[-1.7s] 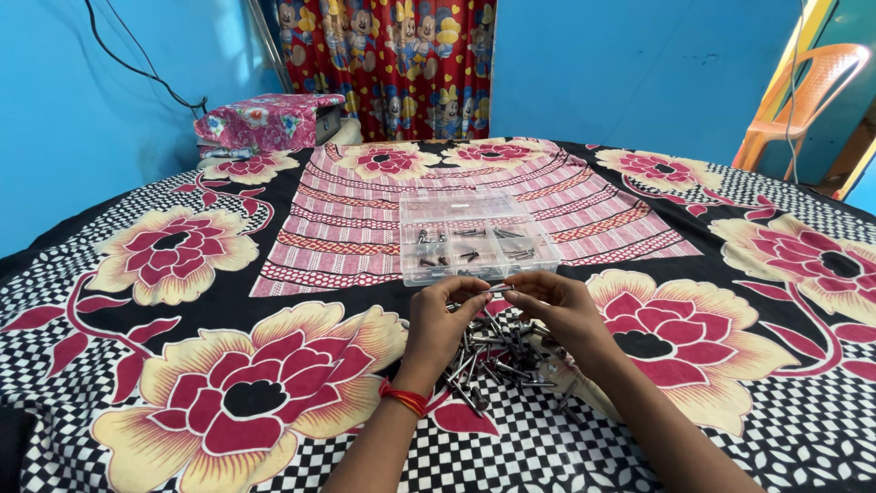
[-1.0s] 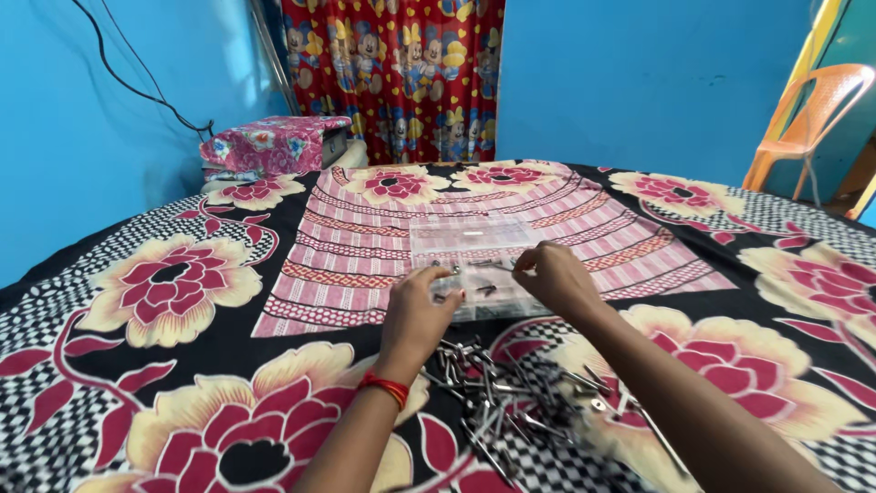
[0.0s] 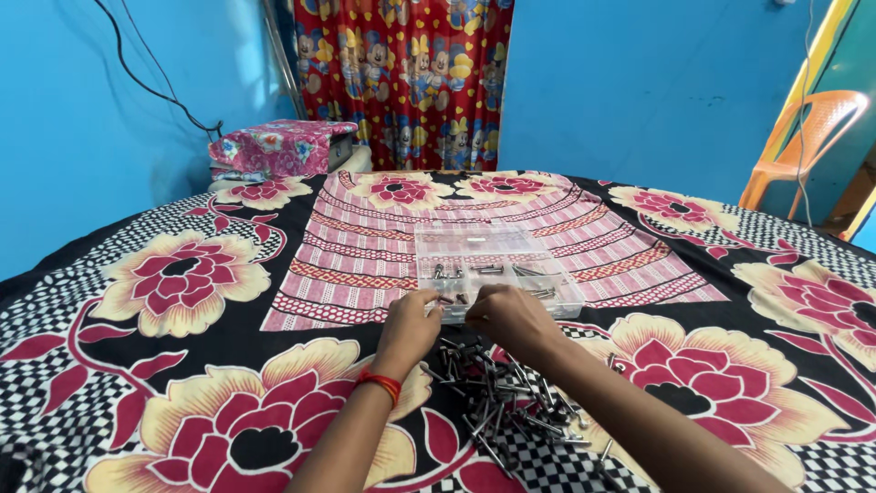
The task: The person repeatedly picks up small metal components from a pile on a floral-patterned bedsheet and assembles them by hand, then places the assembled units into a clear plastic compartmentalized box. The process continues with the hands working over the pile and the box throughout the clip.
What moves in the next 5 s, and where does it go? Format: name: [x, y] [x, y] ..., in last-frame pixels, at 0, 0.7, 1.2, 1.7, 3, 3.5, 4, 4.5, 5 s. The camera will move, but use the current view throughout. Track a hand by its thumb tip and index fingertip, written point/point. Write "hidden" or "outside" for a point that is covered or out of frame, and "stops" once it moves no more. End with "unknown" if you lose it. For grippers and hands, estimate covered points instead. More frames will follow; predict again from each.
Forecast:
small dark bolt: hidden [472, 311] [508, 318] [512, 322] [518, 331] [516, 322] [510, 320] [510, 323] [511, 280]
left hand: [441, 307]/[436, 293] [451, 313]/[454, 295] [499, 324]/[500, 314] [504, 326]/[504, 325] [513, 340]/[512, 328] [510, 329]/[508, 323] [502, 320]/[503, 326] [503, 330]/[502, 321] [457, 295]/[449, 275]
right hand: [472, 325]/[469, 321] [485, 319]/[482, 311] [520, 327]/[513, 315] [524, 338]/[515, 321] [519, 345]/[519, 336] [527, 328]/[519, 320] [525, 334]/[514, 322] [522, 332]/[514, 323] [515, 288]/[522, 282]

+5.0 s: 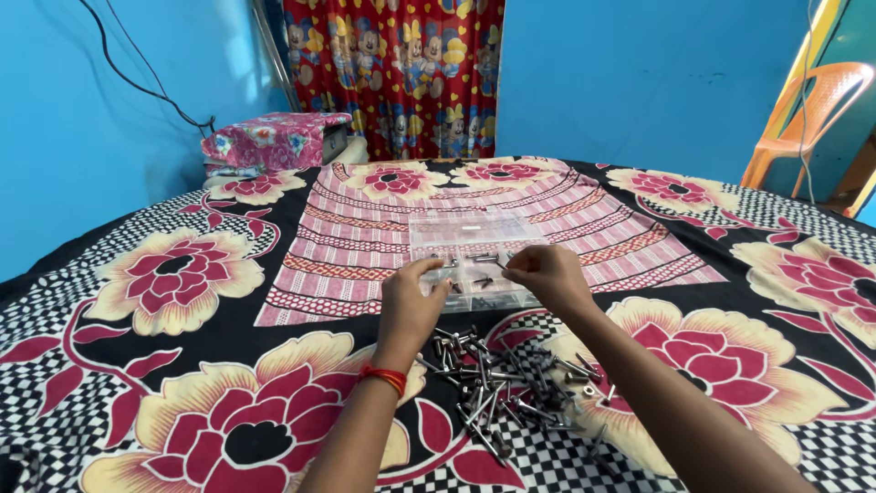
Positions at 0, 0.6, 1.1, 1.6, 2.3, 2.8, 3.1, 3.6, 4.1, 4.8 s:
left hand: [447, 280]/[439, 262] [429, 302]/[428, 283] [428, 300]/[431, 283] [497, 309]/[494, 293] [492, 304]/[493, 305] [497, 310]/[495, 305] [499, 318]/[497, 303] [500, 314]/[497, 306] [489, 297]/[487, 317] [495, 314]/[491, 308]
right hand: [504, 273]/[511, 267] [461, 326]/[457, 320] [442, 331]/[433, 324] [505, 293]/[503, 295] [511, 314]/[504, 301] [514, 312]/[505, 300] [507, 321]/[501, 304] [511, 313]/[510, 302] [510, 313]/[498, 304] [511, 313]/[500, 303]

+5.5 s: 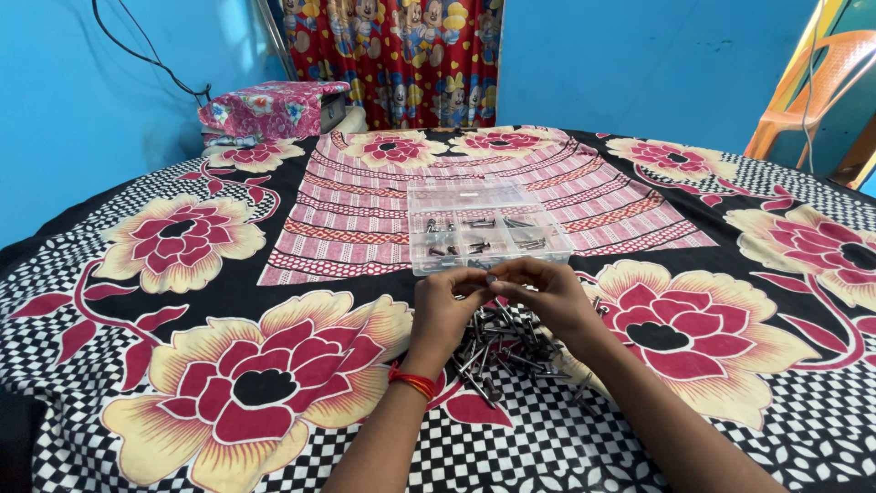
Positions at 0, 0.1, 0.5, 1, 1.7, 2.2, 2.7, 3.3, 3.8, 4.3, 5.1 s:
small dark bolt: [490, 278] [493, 273] [490, 268] [456, 249] hidden hidden hidden hidden hidden hidden hidden
small dark bolt: hidden hidden hidden hidden hidden hidden [481, 268] [489, 275] [495, 279] hidden hidden
small metal nut: hidden hidden hidden hidden hidden hidden [471, 257] [483, 278] [473, 282] [477, 277] [487, 284]
short silver bolt: hidden hidden hidden hidden hidden hidden hidden hidden hidden [555, 330] [493, 283]
left hand: [494, 286]/[492, 276] [490, 284]/[492, 273] [485, 271]/[486, 270] [423, 241]/[418, 237] [429, 266]/[421, 255] [428, 266]/[419, 255] [467, 262]/[469, 252] [480, 282]/[483, 275] [471, 284]/[473, 276] [475, 279]/[476, 273] [485, 285]/[489, 276]
right hand: [497, 287]/[490, 276] [502, 280]/[495, 272] [497, 283]/[493, 268] [461, 250]/[469, 247] [481, 283]/[477, 277] [464, 292]/[458, 286] [490, 276]/[489, 268] [501, 282]/[494, 271] [511, 281]/[504, 272] [562, 330]/[552, 326] [501, 283]/[495, 278]

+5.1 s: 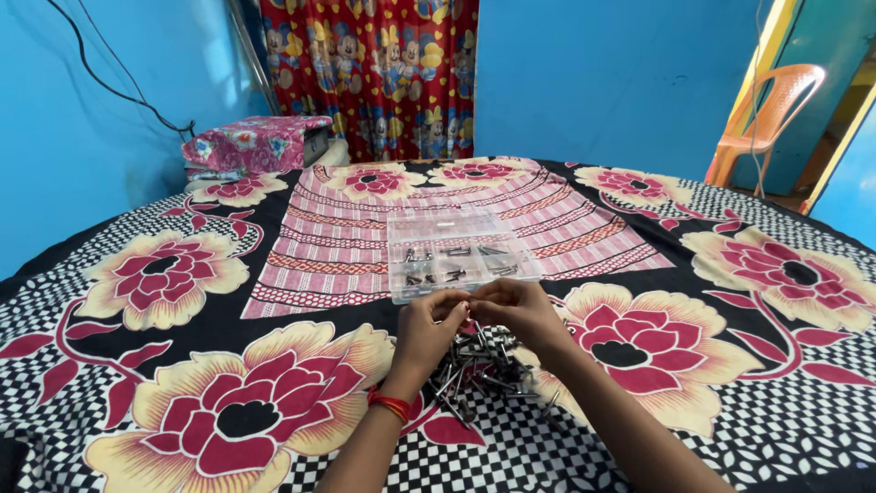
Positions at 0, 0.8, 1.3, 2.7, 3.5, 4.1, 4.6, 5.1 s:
left hand: [464, 305]/[468, 296] [466, 312]/[468, 298] [468, 303]/[467, 309] [478, 318]/[477, 310] [470, 305]/[468, 300] [474, 312]/[469, 290] [466, 304]/[467, 296] [467, 296]/[463, 313]
right hand: [478, 303]/[473, 298] [483, 310]/[474, 303] [481, 311]/[472, 303] [481, 314]/[481, 308] [485, 310]/[477, 299] [480, 324]/[470, 313] [487, 301]/[475, 301] [482, 313]/[473, 302]

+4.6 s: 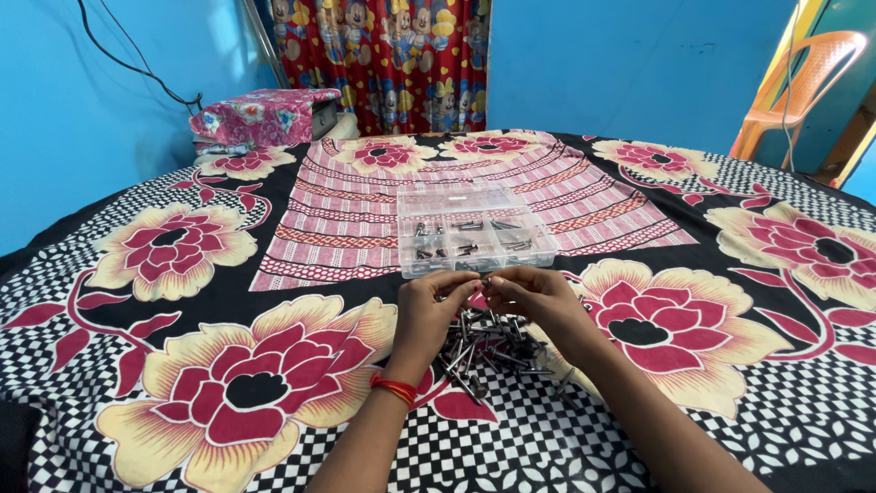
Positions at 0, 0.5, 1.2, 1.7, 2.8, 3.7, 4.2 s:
clear plastic compartment box: [471, 229] [471, 229] [471, 229] [471, 229] [468, 258] [467, 246] [467, 246]
short silver bolt: [486, 281] [483, 281] [494, 280] [443, 242] hidden hidden hidden
left hand: [475, 285]/[477, 276] [476, 276]/[472, 294] [429, 262]/[428, 257] [413, 272]/[414, 251] [405, 298]/[404, 293] [475, 346]/[452, 311] [471, 340]/[451, 293]
right hand: [498, 282]/[485, 282] [492, 294]/[483, 283] [499, 279]/[498, 276] [445, 246]/[447, 235] [560, 288]/[554, 282] [547, 372]/[535, 336] [545, 336]/[532, 287]

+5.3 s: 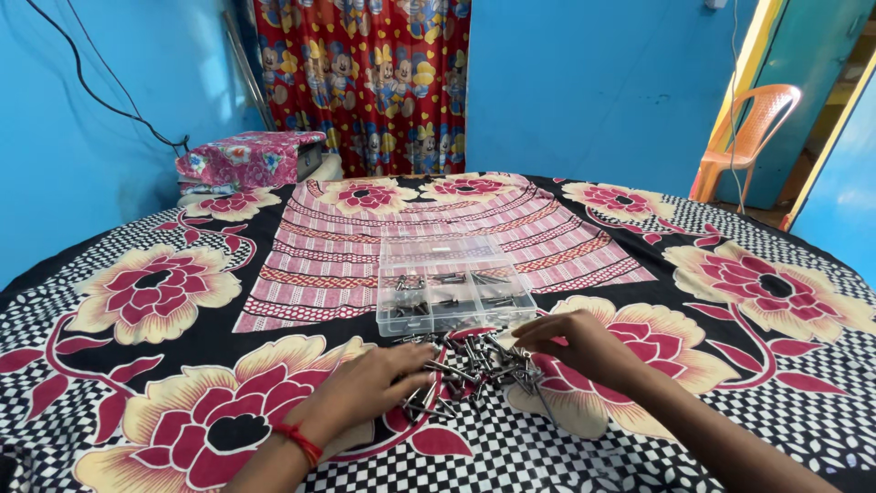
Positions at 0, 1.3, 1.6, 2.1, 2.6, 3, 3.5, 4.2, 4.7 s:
left hand: [427, 381]/[435, 350] [444, 346]/[446, 339] [448, 347]/[448, 337] [461, 333]/[462, 316] [455, 332]/[452, 321] [452, 324]/[455, 322] [465, 337]/[464, 326] [468, 345]/[469, 331] [452, 323]/[454, 322]
right hand: [533, 349]/[513, 343] [498, 355]/[488, 357] [492, 363]/[490, 363] [463, 330]/[462, 330] [478, 327]/[472, 324] [477, 331]/[472, 321] [475, 334]/[468, 317] [472, 339]/[465, 326] [479, 320]/[471, 313]

